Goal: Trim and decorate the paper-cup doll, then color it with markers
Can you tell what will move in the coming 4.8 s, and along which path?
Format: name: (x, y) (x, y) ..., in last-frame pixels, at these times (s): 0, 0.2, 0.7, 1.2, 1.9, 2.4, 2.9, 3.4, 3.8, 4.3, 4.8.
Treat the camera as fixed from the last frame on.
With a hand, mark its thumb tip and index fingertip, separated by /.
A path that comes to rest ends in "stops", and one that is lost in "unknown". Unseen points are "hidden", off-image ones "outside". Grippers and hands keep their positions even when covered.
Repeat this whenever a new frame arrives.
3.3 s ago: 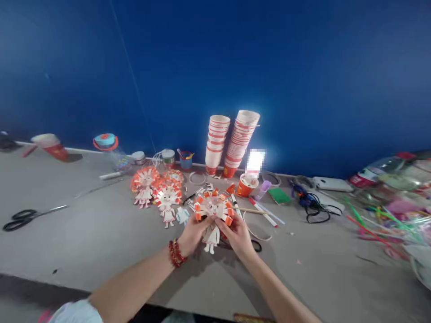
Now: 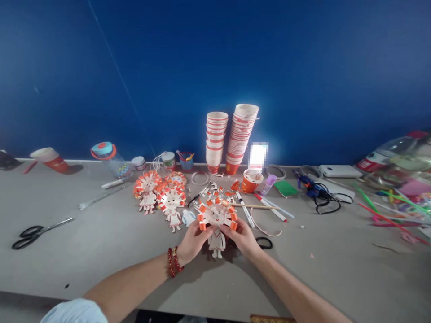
left hand: (216, 225)/(220, 224) (216, 224)/(220, 224) (215, 223)/(218, 227) (212, 221)/(215, 223) (213, 221)/(219, 224) (212, 223)/(215, 226) (216, 231)/(216, 230) (216, 225)/(215, 232) (216, 228)/(216, 231) (217, 228)/(215, 235) (218, 230)/(220, 232)

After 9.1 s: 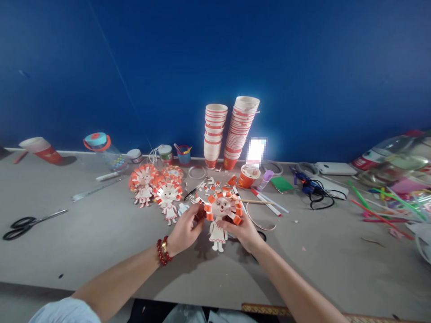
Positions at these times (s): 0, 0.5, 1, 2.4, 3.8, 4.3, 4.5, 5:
paper-cup doll with orange-and-white fringed hair: (221, 217) (218, 219) (219, 217) (208, 208) (207, 208) stops
black-handled scissors: (259, 235) (259, 235) (259, 235) (249, 244) (227, 271) (219, 266) stops
left hand: (204, 218)/(209, 214) (210, 223)/(206, 234) (210, 222)/(209, 235) (208, 216)/(205, 226) (208, 216)/(203, 226) stops
right hand: (219, 223)/(219, 213) (217, 223)/(217, 215) (218, 221)/(218, 213) (264, 249)/(257, 243) (224, 286)/(232, 289) (216, 276)/(226, 284) stops

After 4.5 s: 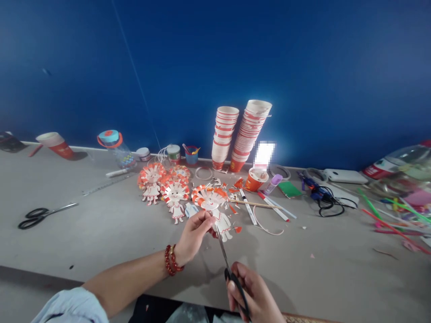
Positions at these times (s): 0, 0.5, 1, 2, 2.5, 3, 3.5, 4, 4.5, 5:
right hand: (227, 278)/(232, 286) (226, 274)/(231, 285) (224, 275)/(229, 285) (224, 276)/(230, 287) (224, 276)/(233, 287) (220, 276)/(234, 287) (219, 279)/(235, 288) stops

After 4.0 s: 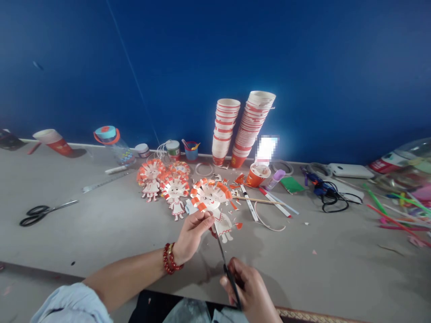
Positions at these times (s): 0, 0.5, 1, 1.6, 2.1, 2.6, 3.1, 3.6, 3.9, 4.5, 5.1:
paper-cup doll with orange-and-white fringed hair: (213, 205) (213, 205) (212, 204) (213, 205) (212, 205) (215, 211) (222, 214) stops
black-handled scissors: (225, 264) (225, 263) (225, 264) (224, 264) (223, 265) (261, 249) (245, 218) stops
left hand: (213, 218)/(208, 229) (212, 217)/(209, 228) (212, 217)/(208, 227) (212, 217)/(210, 226) (211, 216)/(210, 227) (214, 217)/(211, 229) (210, 215)/(214, 232) (217, 222)/(216, 233) (215, 217)/(219, 231) (218, 221)/(216, 232) (219, 222)/(214, 231)
right hand: (217, 277)/(234, 283) (217, 274)/(235, 283) (217, 274)/(234, 283) (215, 272)/(232, 283) (217, 274)/(230, 283) (249, 253)/(246, 254) (229, 224)/(235, 220) (229, 224)/(236, 221) (230, 223)/(236, 220) (228, 224)/(235, 220) (228, 227)/(234, 221)

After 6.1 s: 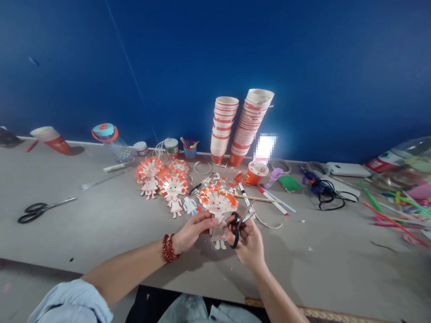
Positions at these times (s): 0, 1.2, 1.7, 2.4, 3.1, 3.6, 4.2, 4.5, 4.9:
paper-cup doll with orange-and-white fringed hair: (218, 214) (214, 207) (205, 201) (204, 201) (204, 200) (204, 200) (205, 199) (210, 205) (217, 209)
black-handled scissors: (239, 223) (248, 219) (226, 260) (223, 259) (223, 259) (223, 259) (224, 264) (260, 237) (238, 217)
left hand: (218, 219)/(221, 220) (216, 216)/(212, 229) (210, 209)/(210, 221) (209, 209)/(207, 222) (209, 210)/(206, 223) (210, 210)/(206, 223) (211, 209)/(210, 223) (213, 216)/(211, 228) (212, 213)/(216, 224)
right hand: (224, 230)/(231, 223) (233, 225)/(241, 219) (219, 271)/(229, 278) (216, 269)/(227, 276) (214, 268)/(229, 275) (216, 265)/(229, 276) (219, 275)/(230, 284) (244, 242)/(246, 234) (222, 223)/(229, 217)

